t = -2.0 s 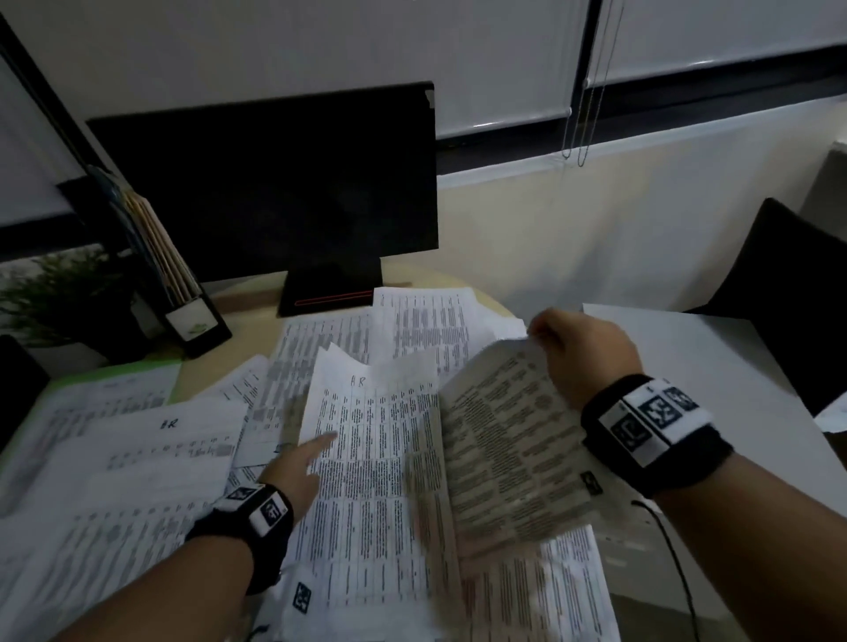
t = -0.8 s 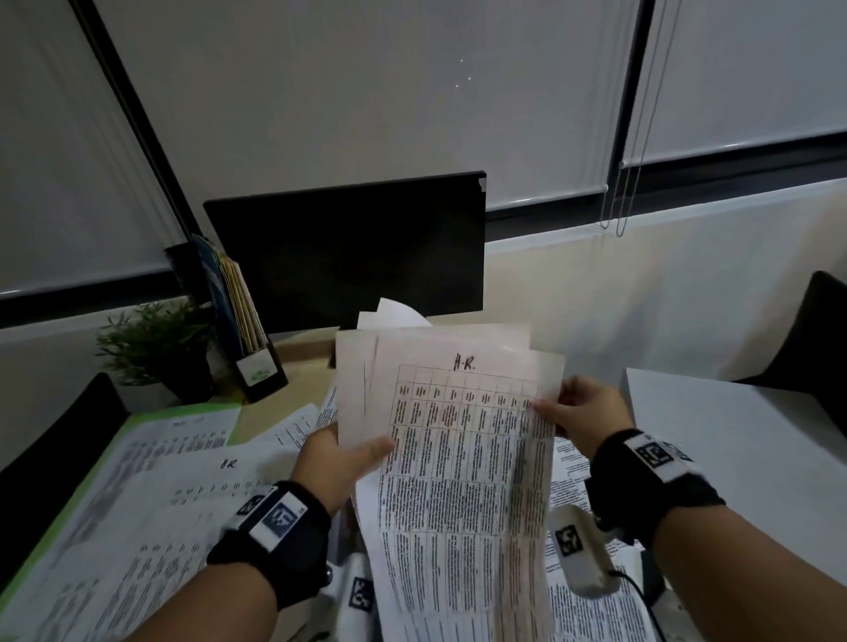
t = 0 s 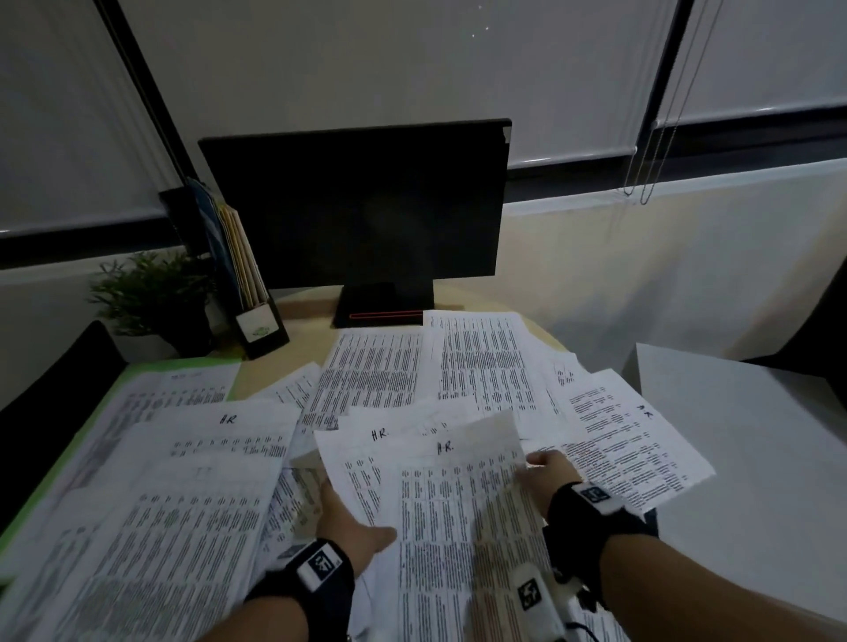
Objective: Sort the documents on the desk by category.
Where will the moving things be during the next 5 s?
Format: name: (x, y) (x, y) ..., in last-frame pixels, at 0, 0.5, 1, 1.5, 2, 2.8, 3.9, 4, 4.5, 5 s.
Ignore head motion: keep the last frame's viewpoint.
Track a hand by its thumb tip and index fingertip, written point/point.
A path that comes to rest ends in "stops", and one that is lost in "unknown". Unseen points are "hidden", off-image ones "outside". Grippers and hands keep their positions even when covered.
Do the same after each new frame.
stack of printed sheets marked H.R.: (371, 510) (430, 512) (419, 519) (361, 512) (447, 487) (483, 342) (495, 409) (494, 405) (473, 380) (437, 352)
printed sheet marked H.R.: (463, 536) (433, 507) (420, 514) hidden hidden hidden hidden hidden hidden hidden
printed sheet marked H.R.: (615, 450) (607, 439) (652, 356) (461, 536) (434, 513) (498, 390) (441, 433) (442, 426) (459, 389) (405, 364)
left hand: (391, 535)/(340, 484) (370, 510)/(347, 488) (347, 505)/(338, 485) (342, 506)/(340, 483) (369, 473)/(368, 427) (424, 403)/(420, 386) (396, 376)/(356, 341) (398, 375)/(358, 340) (387, 389)/(386, 373) (181, 510)/(189, 451)
right hand: (519, 472)/(528, 463) (625, 474)/(654, 481) (704, 389)/(713, 375) (541, 490)/(540, 479) (501, 448)/(547, 419) (568, 367)/(574, 346) (512, 395)/(528, 366) (528, 375)/(536, 354) (530, 434)/(523, 408) (486, 400)/(473, 370)

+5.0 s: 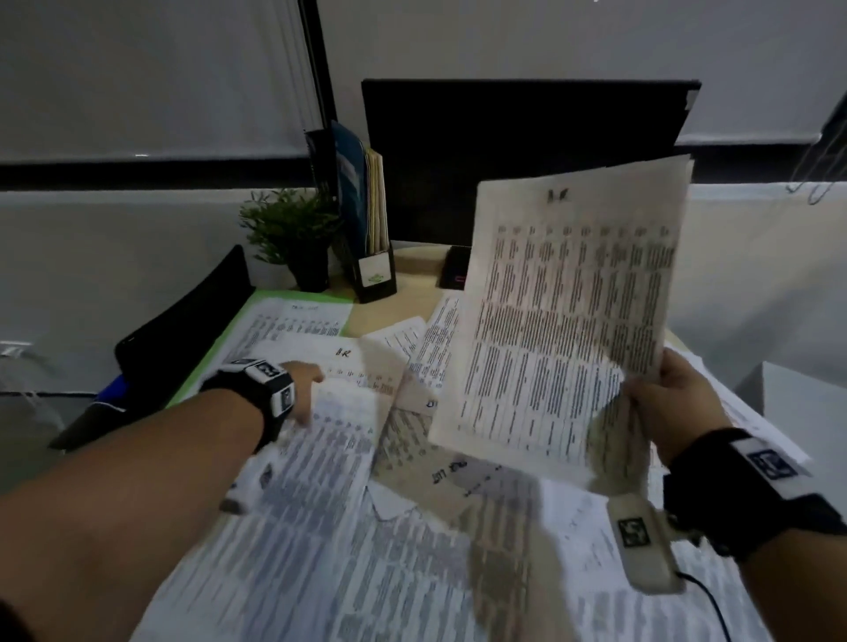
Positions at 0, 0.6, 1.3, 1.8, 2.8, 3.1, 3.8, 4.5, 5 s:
stack of printed sheets marked H.R.: (562, 324) (485, 305) (407, 359) (378, 380) (334, 355) stops
printed sheet marked H.R.: (562, 324) (463, 302) (387, 351) (362, 372) hidden hidden hidden hidden hidden
printed sheets marked I.T.: (285, 510) (285, 510) (266, 469) (258, 454) (297, 419) stops
printed sheet marked Task List: (437, 457) (437, 457) (437, 457) (437, 457) (437, 457) (447, 452) (485, 464) (501, 516) (496, 516)
left hand: (312, 420)/(317, 372) (275, 431)/(308, 374) (270, 385)/(273, 384) (249, 376)/(249, 364) (436, 535)/(444, 442) (428, 479)/(439, 460) (581, 544)/(577, 531) (471, 437)/(480, 414) (476, 427)/(471, 421)
right hand: (632, 380)/(621, 346) (500, 347)/(495, 329) (429, 390)/(425, 381) (389, 455)/(376, 449) (490, 563)/(478, 512) (503, 578)/(488, 507) (595, 507)/(610, 475) (603, 536)/(620, 511) (599, 539)/(622, 519)

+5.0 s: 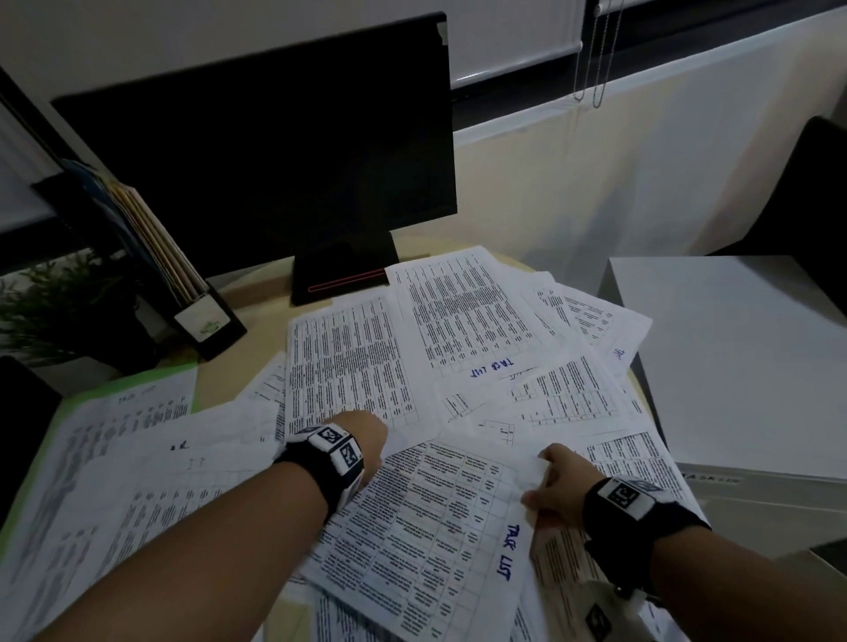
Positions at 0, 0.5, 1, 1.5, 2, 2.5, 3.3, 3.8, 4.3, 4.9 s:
printed sheet marked Task List: (423, 529) (428, 534) (431, 534) (433, 541) (429, 543) (447, 550) (490, 545) (460, 459) (401, 424) hidden
printed sheet marked Task List: (351, 371) (348, 373) (343, 387) (345, 396) (343, 395) (341, 397) (388, 425) (428, 433) (402, 413) (307, 374)
left hand: (371, 448)/(367, 442) (382, 455)/(370, 442) (403, 475)/(386, 440) (413, 480)/(396, 464) (387, 420)/(402, 408) (432, 473)/(420, 450) (491, 476)/(498, 476) (418, 423)/(416, 358) (364, 359)/(341, 296) (215, 406)/(213, 390)
right hand: (520, 504)/(534, 473) (520, 503)/(531, 470) (520, 500)/(531, 464) (522, 500)/(533, 465) (525, 499)/(536, 466) (524, 503)/(535, 465) (460, 461)/(499, 407) (537, 374)/(511, 315) (482, 342)/(473, 325) (459, 445)/(495, 410)

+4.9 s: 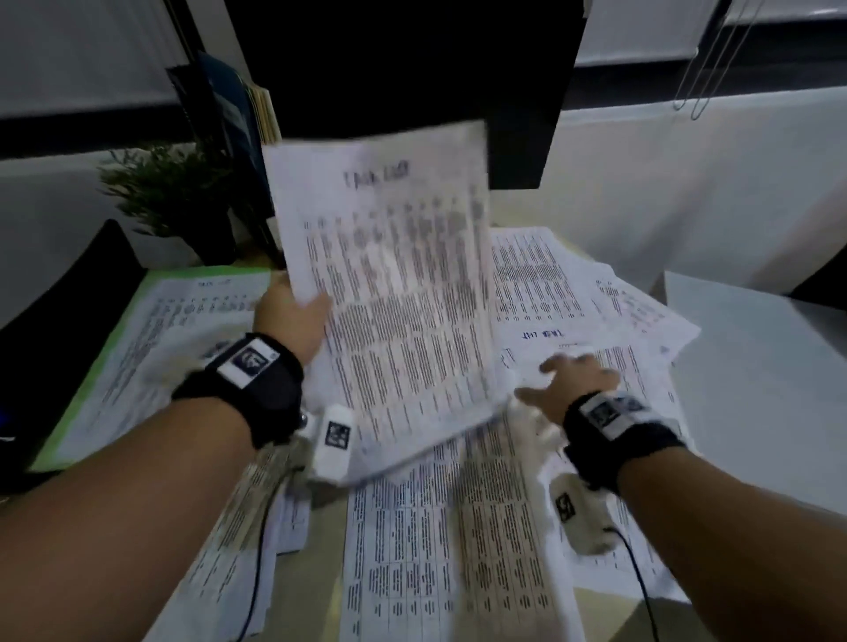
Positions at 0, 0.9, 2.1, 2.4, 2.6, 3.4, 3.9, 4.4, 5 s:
printed sheet marked Task List: (390, 291) (379, 428) (328, 316) (312, 279) (305, 300) (450, 271) (418, 279) (455, 291) (415, 367)
printed sheet marked Task List: hidden (471, 380) (515, 274) (558, 221) (538, 238) (434, 388) (434, 403) (484, 329) (420, 376)
left hand: (322, 291)/(318, 280) (308, 397)/(311, 389) (278, 268)/(239, 182) (255, 228)/(286, 142) (287, 230)/(337, 195) (444, 340)/(425, 317) (395, 278)/(385, 280) (422, 328)/(408, 277) (367, 338)/(350, 260)
right hand: (513, 384)/(548, 365) (456, 395)/(484, 367) (616, 241)/(595, 237) (725, 165)/(718, 149) (712, 185)/(707, 172) (538, 263)/(512, 275) (551, 281)/(518, 282) (561, 188)/(583, 178) (475, 521)/(535, 479)

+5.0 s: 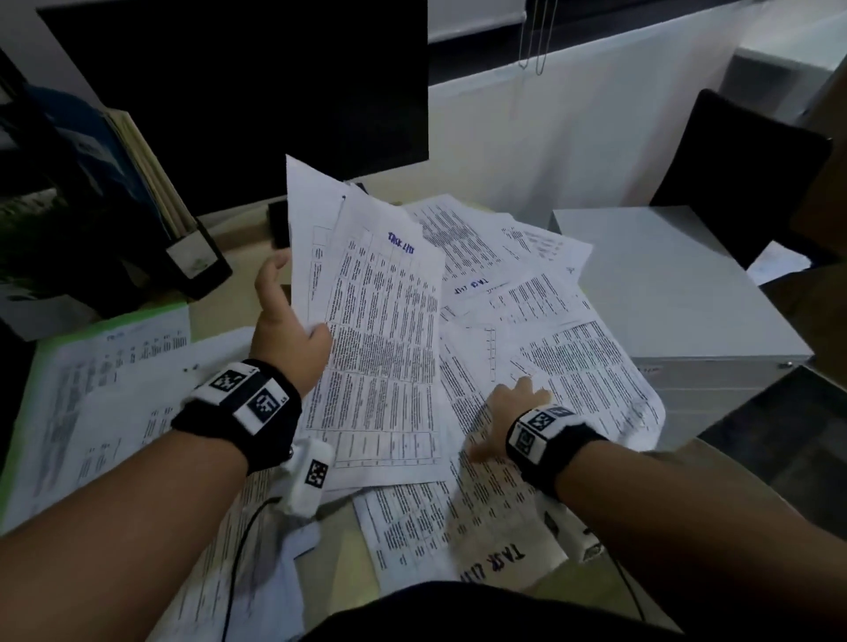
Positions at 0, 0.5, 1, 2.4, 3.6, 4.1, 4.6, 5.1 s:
printed sheet marked Task List: (371, 338) (363, 344) (366, 343) (355, 378) (363, 402) (369, 392) (313, 261) (329, 138)
printed sheet marked Task List: (377, 344) (368, 357) (371, 357) (361, 391) (366, 409) (372, 398) (316, 268) (330, 147)
printed sheet marked Task List: (457, 496) (457, 496) (457, 496) (442, 493) (415, 543) (426, 531) (454, 379) (412, 312)
left hand: (317, 325)/(278, 255) (308, 325)/(303, 267) (311, 328)/(305, 269) (287, 339)/(313, 299) (311, 372)/(313, 321) (319, 366)/(321, 311) (264, 240)/(279, 217) (309, 176)/(321, 159)
right hand: (464, 456)/(501, 406) (462, 456)/(494, 415) (461, 456)/(494, 397) (474, 447)/(489, 428) (446, 491)/(464, 428) (463, 473)/(470, 427) (494, 305)/(474, 275) (470, 229)/(425, 208)

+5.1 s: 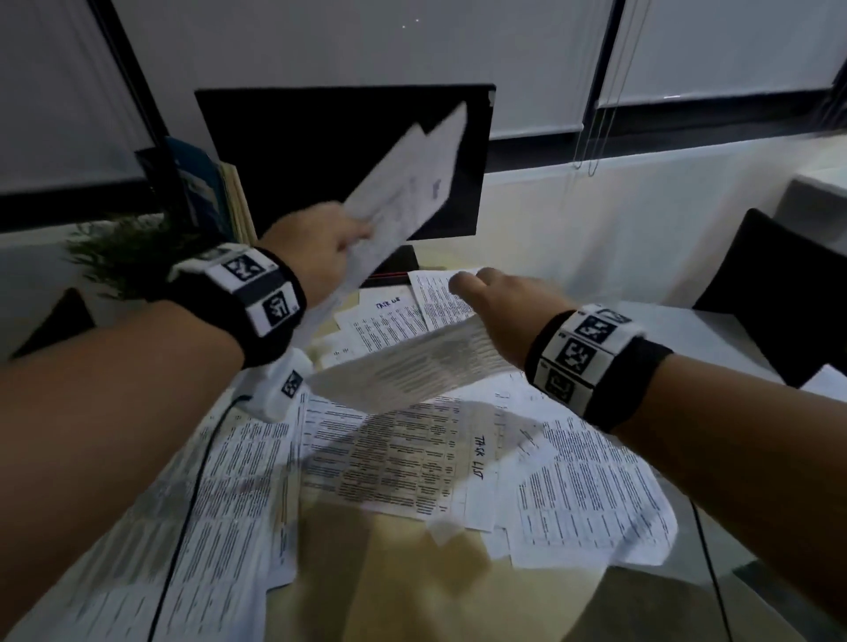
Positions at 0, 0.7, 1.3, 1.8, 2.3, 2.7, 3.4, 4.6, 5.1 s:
printed sheet marked Task List: (384, 212) (422, 319) (387, 437) (379, 477) (379, 413) (421, 409) (427, 410) (371, 362) (440, 271)
printed sheet marked Task List: (417, 364) (473, 372) (391, 438) (385, 478) (383, 413) (424, 408) (429, 410) (375, 362) hidden
printed sheet marked Task List: (397, 457) (397, 457) (397, 457) (466, 410) (498, 427) (499, 420) stops
printed sheet marked Task List: (443, 298) (443, 298) (443, 298) (443, 298) (443, 298) (443, 298) (479, 304) (490, 243) (467, 333)
left hand: (361, 239)/(375, 226) (404, 332)/(405, 321) (327, 445)/(327, 425) (312, 480)/(312, 453) (325, 419)/(329, 388) (370, 396)/(372, 390) (370, 411)/(363, 393) (311, 360)/(302, 338) (415, 284)/(431, 250)
right hand: (490, 303)/(454, 279) (489, 314)/(562, 284) (506, 383)/(508, 382) (478, 426)/(508, 409) (508, 442)/(529, 434) (552, 344)/(541, 328) (514, 353)/(554, 341) (585, 216)/(576, 204) (487, 215)/(476, 205)

